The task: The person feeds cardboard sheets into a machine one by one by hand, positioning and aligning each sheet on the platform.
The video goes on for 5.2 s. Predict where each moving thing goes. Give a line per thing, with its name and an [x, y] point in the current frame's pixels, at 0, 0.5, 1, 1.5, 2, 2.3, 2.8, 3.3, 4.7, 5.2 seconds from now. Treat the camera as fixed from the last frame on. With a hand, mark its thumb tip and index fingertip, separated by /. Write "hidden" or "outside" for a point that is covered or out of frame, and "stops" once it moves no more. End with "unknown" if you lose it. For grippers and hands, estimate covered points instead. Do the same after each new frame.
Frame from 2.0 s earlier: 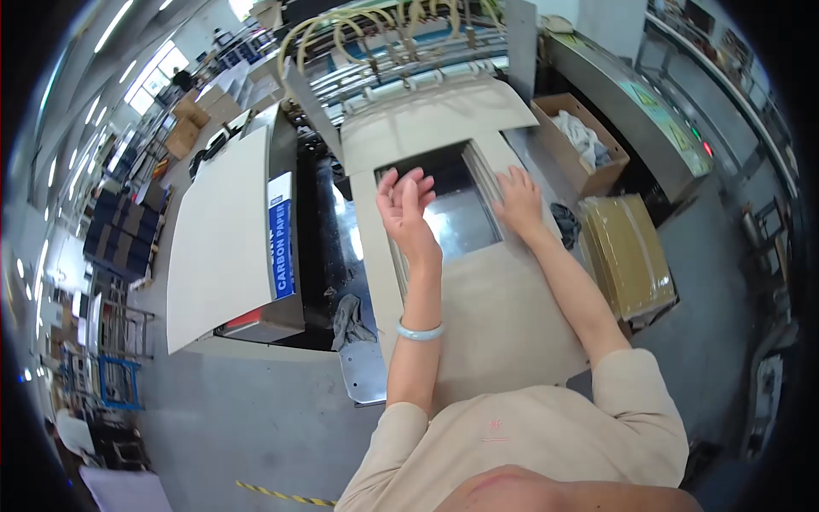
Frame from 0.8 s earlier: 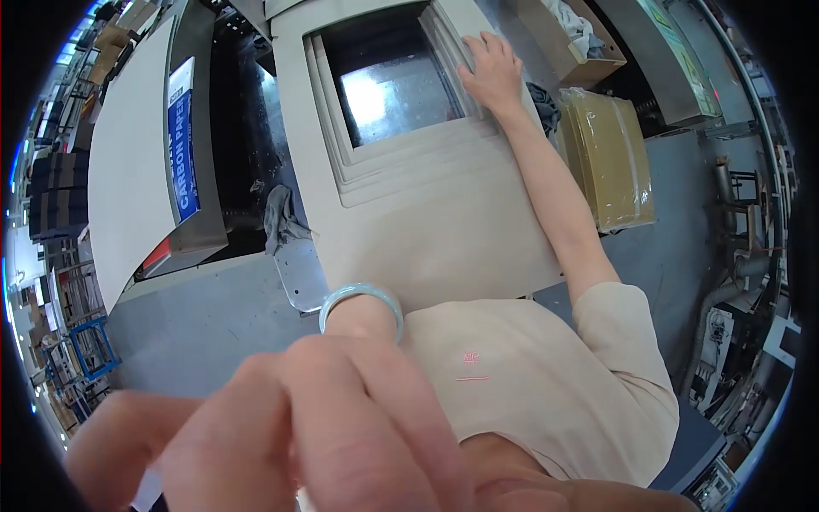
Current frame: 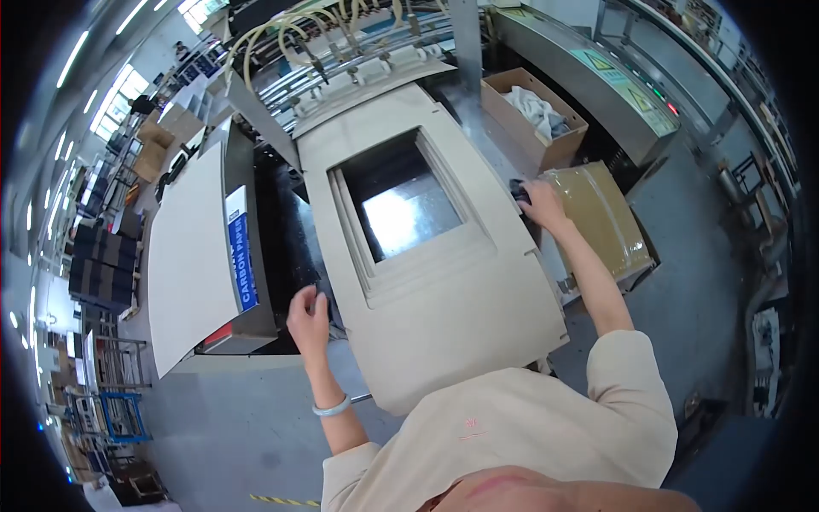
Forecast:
die-cut cardboard sheet with window: [429, 262] [429, 262] [427, 264] [422, 260] [417, 270] [409, 266] [399, 239] [389, 216] [371, 168] [373, 167]
grey rag: [325, 314] [322, 313] [310, 331] stops
left hand: [321, 300]/[315, 292] [328, 324]/[323, 318] [356, 289]/[331, 282] unknown
right hand: [524, 203]/[523, 191] [524, 204]/[523, 195] [505, 187]/[507, 184] [493, 192]/[500, 176] [492, 181]/[493, 176] [482, 166]/[480, 164] [464, 140]/[465, 144] [452, 109]/[452, 114] [476, 113]/[459, 126] [476, 124]/[451, 133]

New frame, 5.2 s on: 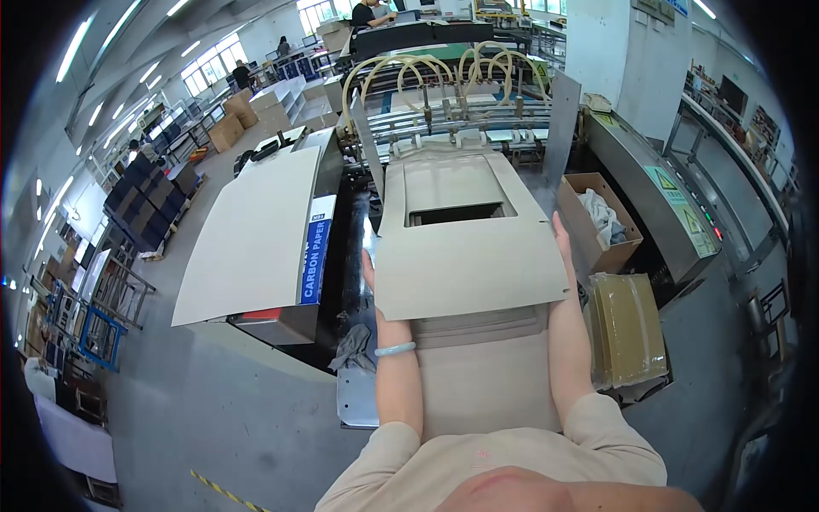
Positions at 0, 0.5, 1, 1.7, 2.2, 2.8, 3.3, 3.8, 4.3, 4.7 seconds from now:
die-cut cardboard sheet with window: [461, 224] [460, 218] [461, 210] [456, 196] [449, 197] [446, 194] [441, 171] hidden hidden hidden
plain cardboard sheet: [250, 233] [250, 233] [250, 233] [250, 233] [250, 233] [250, 233] [247, 243] [246, 231] [250, 312] [285, 325]
left hand: [366, 250]/[391, 239] [369, 250]/[391, 234] [373, 248]/[395, 235] [371, 247]/[396, 237] [369, 298]/[361, 290] [345, 350]/[346, 345] [281, 303]/[272, 283] [241, 278]/[239, 275] [311, 383]/[312, 381] [372, 397]/[369, 390]
right hand: [554, 214]/[531, 217] [552, 215]/[529, 220] [552, 212]/[529, 212] [551, 212]/[532, 213] [540, 216]/[524, 218] [531, 220]/[520, 217] [530, 221]/[518, 218] [527, 223]/[517, 218] [424, 244]/[405, 255] [352, 332]/[344, 306]

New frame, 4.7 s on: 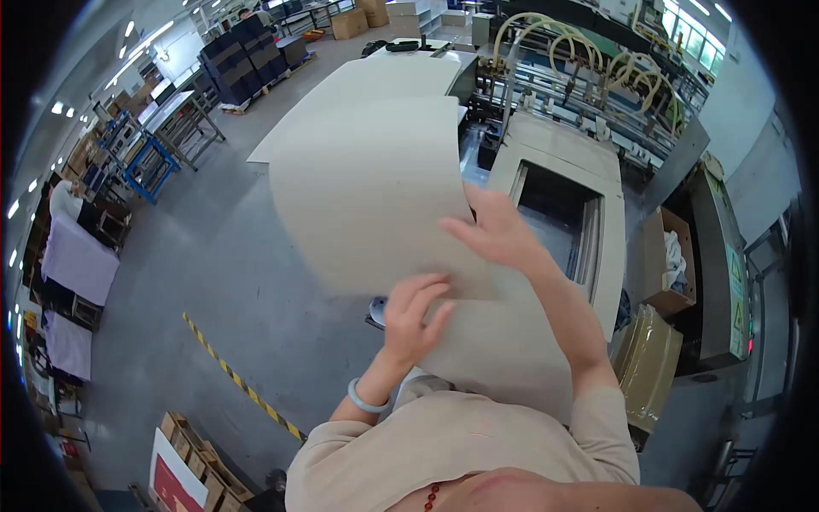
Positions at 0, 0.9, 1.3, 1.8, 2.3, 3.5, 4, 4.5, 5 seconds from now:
plain cardboard sheet: [374, 198] [442, 221] [522, 215] [582, 197] [580, 200] [584, 196] [585, 186] [588, 170] [586, 166]
left hand: [438, 297]/[440, 289] [313, 219]/[327, 220] [426, 219]/[429, 224] [534, 233]/[536, 241] [542, 230]/[543, 233] [548, 225]/[545, 223] stops
right hand: [454, 226]/[453, 201] [560, 204]/[566, 203] [642, 195]/[656, 190] [651, 197]/[656, 183] [588, 261]/[578, 260] [596, 233]/[591, 233] [604, 220]/[598, 218] [610, 194]/[605, 192] [605, 187]/[601, 185]

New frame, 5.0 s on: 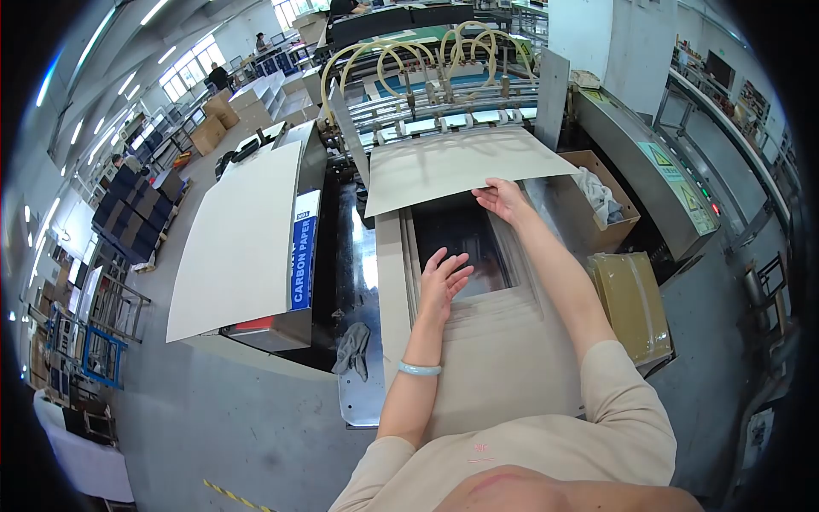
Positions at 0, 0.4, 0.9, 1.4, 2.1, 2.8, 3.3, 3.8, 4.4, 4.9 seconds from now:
plain cardboard sheet: [463, 166] [462, 164] [451, 153] [451, 153] [451, 153] [451, 153] [451, 153] hidden hidden hidden
grey rag: [352, 349] [352, 349] [352, 349] [352, 349] hidden hidden hidden hidden [363, 332] [354, 350]
dark rag: [574, 275] [574, 275] [574, 275] [574, 275] [574, 275] [574, 275] [574, 275] [565, 270] [560, 265] [573, 265]
left hand: [452, 259]/[444, 253] [453, 259]/[445, 251] [453, 260]/[446, 252] [432, 243]/[431, 235] [358, 185]/[364, 187] [350, 203]/[340, 205] [396, 324]/[391, 317] [372, 327]/[372, 322] [368, 337]/[369, 330] [413, 332]/[381, 315]
right hand: [488, 181]/[484, 181] [482, 186]/[477, 187] [508, 207]/[506, 203] [542, 241]/[546, 229] [537, 205]/[528, 220] [543, 223]/[536, 236] [559, 260]/[549, 266] [566, 279]/[570, 266] [561, 260]/[568, 253] [551, 269]/[556, 260]

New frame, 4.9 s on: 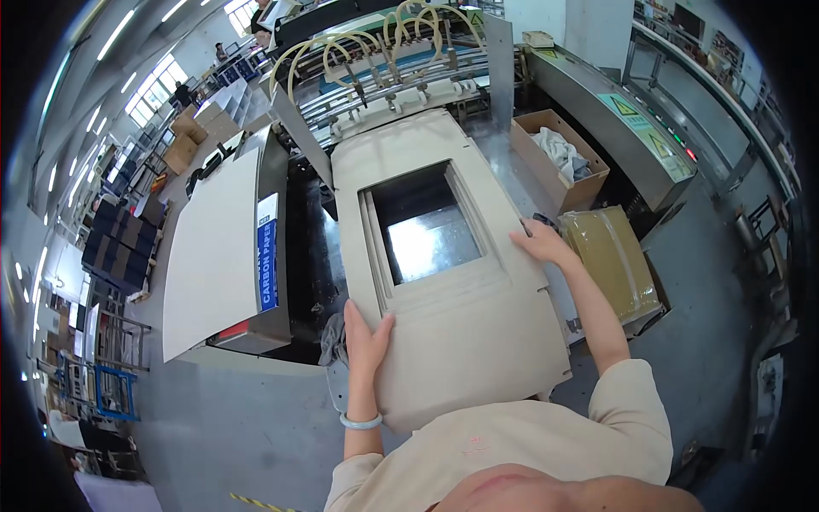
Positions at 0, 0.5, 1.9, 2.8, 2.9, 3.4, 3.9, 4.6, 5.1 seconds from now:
die-cut cardboard sheet with window: [450, 284] [446, 290] [421, 253] [412, 225] [415, 229] [425, 234] [422, 222] [418, 209] [412, 191]
left hand: [383, 316]/[351, 303] [389, 318]/[350, 302] [315, 232]/[323, 239] [304, 202]/[312, 207] [309, 207]/[316, 211] [332, 226]/[337, 229] [339, 229]/[342, 232] [340, 222]/[340, 226] [337, 219]/[344, 224]
right hand: [515, 235]/[522, 224] [511, 228]/[522, 208] [489, 155]/[490, 164] [475, 137]/[475, 143] [475, 143]/[475, 148] [479, 161]/[479, 167] [476, 159]/[476, 165] [477, 160]/[475, 165] [485, 166]/[483, 171]

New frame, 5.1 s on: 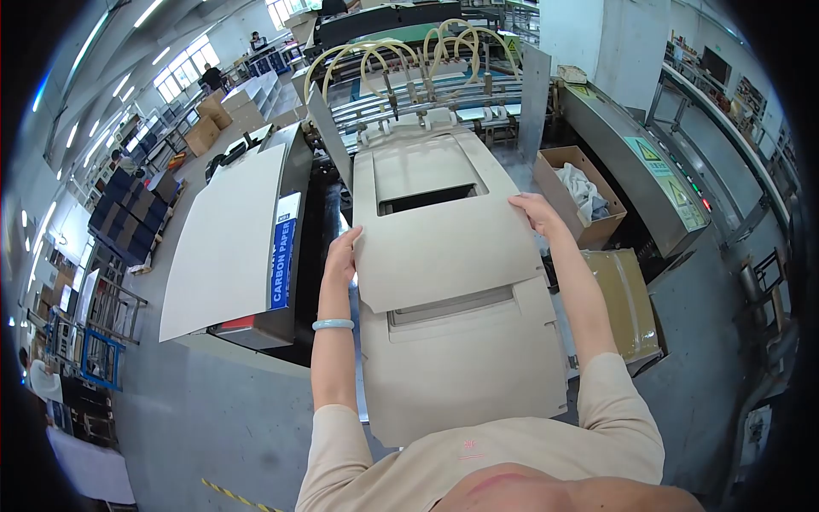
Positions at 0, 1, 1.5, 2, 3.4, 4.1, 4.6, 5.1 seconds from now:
die-cut cardboard sheet with window: [435, 211] [431, 191] [430, 185] [428, 177] [415, 167] hidden hidden hidden
plain cardboard sheet: [223, 246] [223, 246] [223, 246] [223, 246] [223, 246] [217, 251] [219, 235] [229, 274]
left hand: [357, 228]/[362, 234] [354, 227]/[364, 228] [357, 228]/[366, 230] [353, 222]/[363, 221] [337, 338]/[331, 330] [262, 317]/[251, 288] [160, 279]/[162, 273] [258, 327]/[255, 318]
right hand: [510, 196]/[507, 201] [516, 203]/[513, 208] [511, 201]/[510, 208] [510, 198]/[506, 202] [474, 216]/[469, 208] [461, 233]/[456, 226] [540, 215]/[541, 209] [550, 252]/[552, 245]

